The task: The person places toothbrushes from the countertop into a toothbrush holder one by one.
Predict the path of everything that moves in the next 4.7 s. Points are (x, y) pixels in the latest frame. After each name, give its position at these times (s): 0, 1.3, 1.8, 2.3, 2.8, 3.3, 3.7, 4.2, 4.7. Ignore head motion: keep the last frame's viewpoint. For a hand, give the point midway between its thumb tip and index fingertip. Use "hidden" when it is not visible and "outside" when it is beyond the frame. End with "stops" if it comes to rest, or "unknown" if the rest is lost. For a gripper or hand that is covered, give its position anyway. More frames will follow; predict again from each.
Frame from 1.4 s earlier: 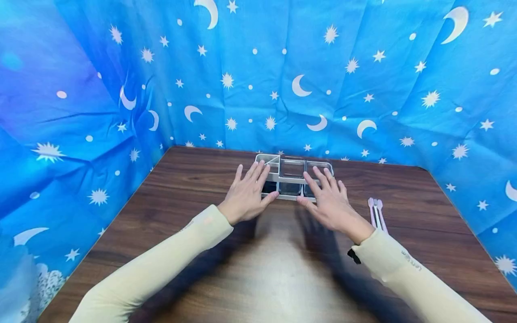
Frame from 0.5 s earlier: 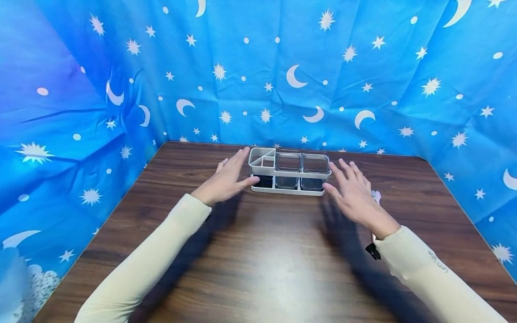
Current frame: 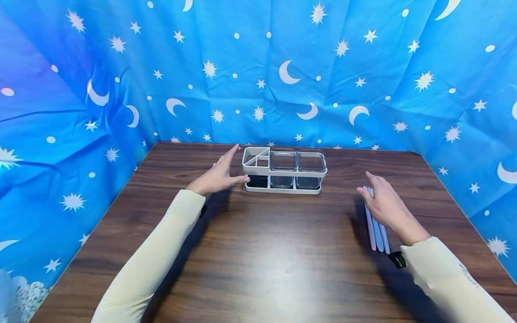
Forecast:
pink toothbrush: (382, 227) (382, 227) (377, 217) (380, 207) (381, 193) (374, 178) (363, 167) (348, 155) (327, 144)
right hand: (360, 179) (375, 207) (376, 208) (381, 201) (384, 185) (377, 171) (367, 162) (352, 152) (332, 140)

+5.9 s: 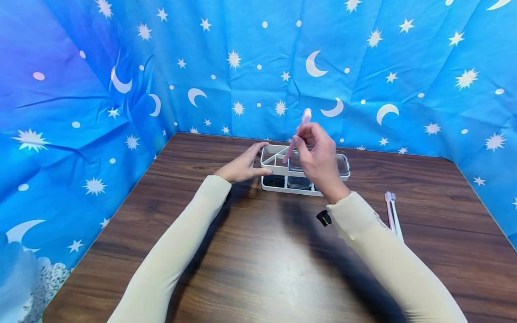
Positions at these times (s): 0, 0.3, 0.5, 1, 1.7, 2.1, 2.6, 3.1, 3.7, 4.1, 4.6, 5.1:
pink toothbrush: (296, 137) (289, 141) (285, 143) (280, 151) (277, 161) stops
right hand: (292, 134) (284, 138) (280, 141) (274, 148) (273, 158) (273, 158) (274, 159) (285, 157) (303, 154) (317, 152) (330, 155) (343, 161)

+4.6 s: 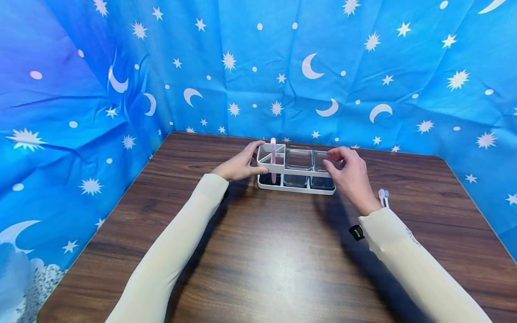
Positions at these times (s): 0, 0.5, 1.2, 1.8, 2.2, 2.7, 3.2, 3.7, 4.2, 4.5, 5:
white toothbrush: (388, 202) (388, 202) (388, 202) (388, 202) (388, 202) (388, 202) (388, 202) (388, 202) (390, 235) (391, 232) (398, 227)
right hand: (324, 159) (336, 165) (364, 179) (382, 187) (388, 194) (388, 205) (390, 214) (389, 216) (387, 219) (390, 218) (395, 211)

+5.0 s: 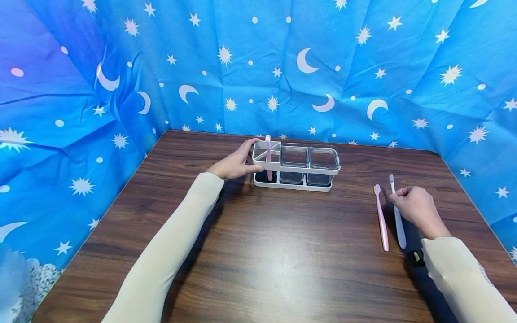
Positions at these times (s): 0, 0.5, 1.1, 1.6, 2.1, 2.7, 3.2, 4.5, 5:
white toothbrush: (397, 213) (396, 200) (391, 178) (384, 164) (373, 157) (357, 146) (348, 142) (301, 148) (287, 150)
right hand: (392, 199) (395, 185) (394, 167) (388, 157) (376, 151) (358, 139) (349, 135) (302, 146) (287, 148)

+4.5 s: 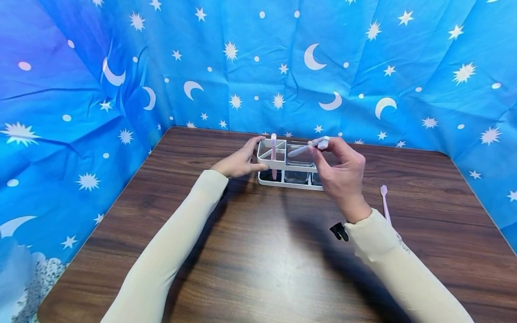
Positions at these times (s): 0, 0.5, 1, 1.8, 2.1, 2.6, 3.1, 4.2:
white toothbrush: (308, 148) (293, 150) (289, 150) (284, 156) stops
right hand: (309, 146) (293, 147) (289, 146) (283, 151) (282, 151) (283, 152) (297, 147) (336, 152)

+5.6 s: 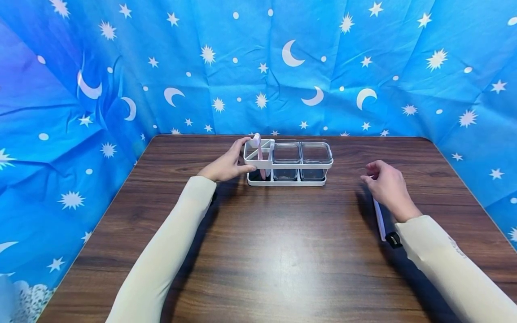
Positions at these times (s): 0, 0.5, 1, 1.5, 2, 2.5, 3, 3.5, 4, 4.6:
pink toothbrush: (378, 212) (378, 212) (378, 212) (377, 208) (377, 207) (376, 209) (376, 208) (374, 196) (363, 165) (352, 151)
right hand: (364, 173) (368, 182) (368, 188) (370, 191) (370, 194) (369, 196) (369, 197) (370, 180) (364, 154) (354, 145)

